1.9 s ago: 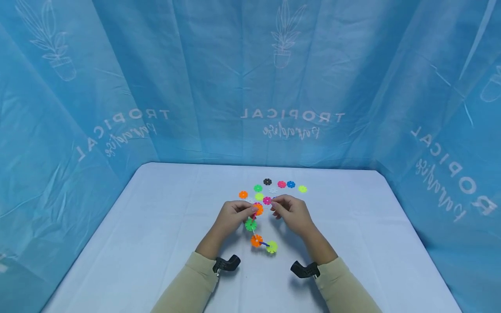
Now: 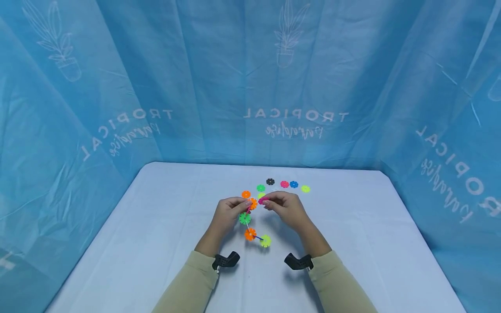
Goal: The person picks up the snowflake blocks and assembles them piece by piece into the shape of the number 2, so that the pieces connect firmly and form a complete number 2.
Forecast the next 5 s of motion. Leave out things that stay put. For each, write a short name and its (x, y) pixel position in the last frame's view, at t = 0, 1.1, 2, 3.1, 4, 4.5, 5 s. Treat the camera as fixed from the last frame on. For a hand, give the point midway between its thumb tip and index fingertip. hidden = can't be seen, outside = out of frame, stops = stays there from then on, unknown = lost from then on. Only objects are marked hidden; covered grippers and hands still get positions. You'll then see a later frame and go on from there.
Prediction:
dark blue snowflake block: hidden hidden hidden (278, 201) (277, 208) (272, 201) (268, 200)
right hand: (257, 201) (255, 203) (255, 203) (271, 195) (272, 207) (268, 198) (264, 197)

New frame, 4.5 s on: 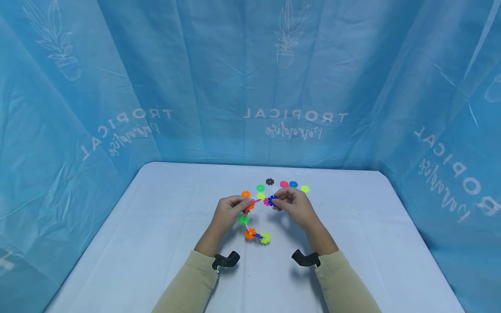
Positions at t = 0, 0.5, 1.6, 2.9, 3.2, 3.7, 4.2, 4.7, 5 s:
dark blue snowflake block: (272, 201) (268, 200) (265, 205) (261, 202) (256, 200) (254, 198) (256, 200) stops
magenta snowflake block: (267, 202) (267, 202) (267, 202) (267, 202) (267, 202) (268, 204) (271, 215) (271, 198) (269, 199)
left hand: (247, 200) (249, 201) (253, 208) (252, 203) (246, 200) (243, 199) (246, 198) (249, 199) (250, 200)
right hand: (268, 198) (264, 196) (260, 202) (260, 197) (272, 193) (261, 210) (264, 214) (266, 192) (264, 194)

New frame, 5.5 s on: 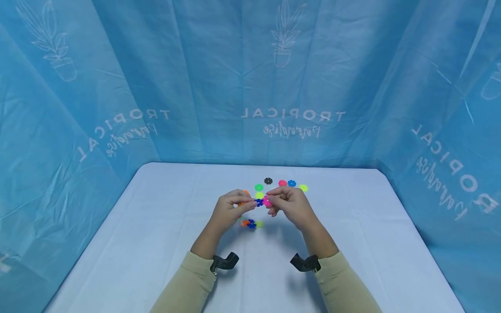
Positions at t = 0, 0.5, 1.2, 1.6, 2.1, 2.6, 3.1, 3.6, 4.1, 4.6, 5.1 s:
dark blue snowflake block: (259, 203) (260, 201) (259, 201) (259, 200) (255, 205) (248, 199) (246, 197) (248, 198) (251, 201) stops
magenta snowflake block: (267, 202) (267, 200) (266, 201) (266, 203) (261, 203) (255, 196) (252, 193) (254, 194) (258, 199) stops
neon yellow snowflake block: (304, 188) (304, 188) (304, 188) (304, 188) (304, 188) (304, 188) (304, 188) (301, 189) (281, 192) (269, 194) (264, 195)
right hand: (261, 195) (262, 194) (261, 195) (260, 196) (256, 194) (280, 182) (300, 187) (294, 188) (276, 191) (264, 190) (261, 193)

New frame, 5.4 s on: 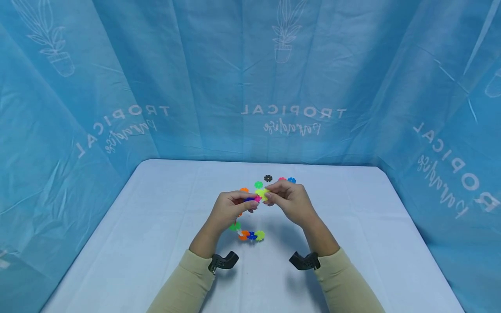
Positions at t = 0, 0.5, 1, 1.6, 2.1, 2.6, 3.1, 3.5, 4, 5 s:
multicolored snowflake block chain: (236, 226) (235, 226) (236, 225) (227, 221) (225, 221) (228, 221) stops
magenta snowflake block: hidden hidden (239, 212) (230, 207) (228, 206) (232, 208) (239, 213) (238, 213) hidden hidden
dark blue snowflake block: (250, 199) (249, 200) (246, 208) (237, 202) (235, 201) (239, 204) (246, 210) stops
neon yellow snowflake block: (263, 195) (262, 195) (256, 191) (246, 184) (244, 185) (247, 188) (257, 194) (258, 196) stops
white snowflake block: hidden hidden hidden (251, 197) (251, 199) (261, 193) (267, 189) (265, 190) stops
left hand: (252, 200) (253, 200) (249, 195) (239, 189) (237, 189) (241, 192) (249, 197) stops
right hand: (260, 192) (258, 193) (263, 185) (252, 198) (244, 199) (254, 192) (263, 188) (262, 193) (263, 195) (261, 197)

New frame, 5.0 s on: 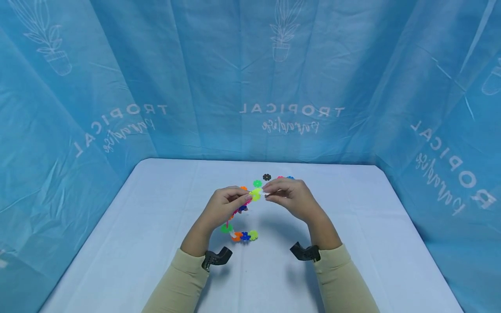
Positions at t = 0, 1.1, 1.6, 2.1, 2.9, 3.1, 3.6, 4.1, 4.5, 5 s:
magenta snowflake block: (248, 203) (250, 204) (250, 205) (250, 208) (243, 205) (242, 204) (238, 202) (238, 204) (242, 210) (242, 212)
neon yellow snowflake block: (255, 197) (257, 197) (258, 198) (257, 198) (240, 192) (239, 190) (239, 191) (241, 192) (247, 196) (248, 198)
white snowflake block: (263, 192) (264, 194) (265, 195) (264, 195) (248, 187) (246, 185) (246, 187) (248, 188) (254, 193) (256, 196)
light blue snowflake block: (290, 177) (290, 177) (290, 177) (290, 177) (290, 177) (290, 177) (290, 179) (287, 180) (272, 187) (264, 190)
left hand: (247, 197) (249, 199) (250, 199) (252, 197) (243, 189) (241, 187) (241, 187) (242, 189) (250, 195) (250, 198)
right hand: (259, 195) (262, 195) (260, 195) (259, 195) (288, 176) (296, 178) (286, 177) (285, 184) (269, 189) (262, 191)

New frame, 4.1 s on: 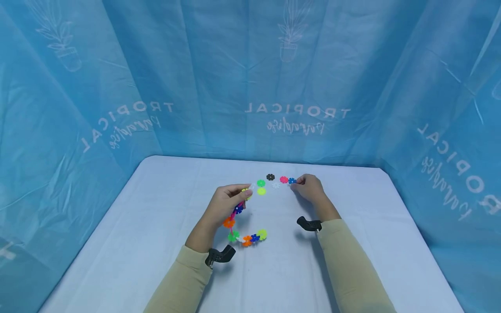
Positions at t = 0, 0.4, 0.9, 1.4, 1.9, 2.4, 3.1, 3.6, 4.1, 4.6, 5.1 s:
multicolored snowflake block chain: (229, 223) (231, 225) (230, 226) (229, 227) (230, 229) (234, 230) (236, 229) (239, 228) (243, 225) (243, 219) (259, 210)
magenta snowflake block: (233, 216) (236, 219) (235, 221) (235, 221) (236, 223) (239, 225) (241, 223) (243, 222) (246, 220) (247, 213) (264, 204)
dark blue snowflake block: (238, 210) (242, 213) (242, 215) (241, 216) (243, 217) (246, 219) (248, 216) (250, 216) (252, 214) (253, 207) (271, 198)
magenta snowflake block: (243, 203) (247, 210) (246, 211) (247, 213) (247, 213) (250, 214) (252, 212) (254, 211) (257, 206) (259, 201) (276, 193)
neon yellow snowflake block: (246, 191) (251, 196) (252, 197) (253, 200) (254, 200) (256, 199) (258, 198) (258, 198) (259, 198) (266, 195) (282, 188)
white snowflake block: (253, 188) (259, 193) (260, 196) (261, 198) (262, 199) (265, 201) (265, 198) (265, 197) (266, 195) (272, 189) (290, 183)
light blue snowflake block: (292, 181) (278, 187) (270, 190) (269, 194) (270, 194) (272, 196) (271, 192) (271, 190) (272, 188) (279, 184) (298, 176)
left hand: (247, 189) (254, 194) (255, 197) (256, 200) (257, 201) (260, 202) (260, 199) (260, 198) (260, 199) (248, 186) (237, 199)
right hand: (288, 184) (273, 189) (267, 191) (265, 195) (264, 196) (267, 197) (265, 194) (265, 190) (268, 188) (274, 184) (291, 176)

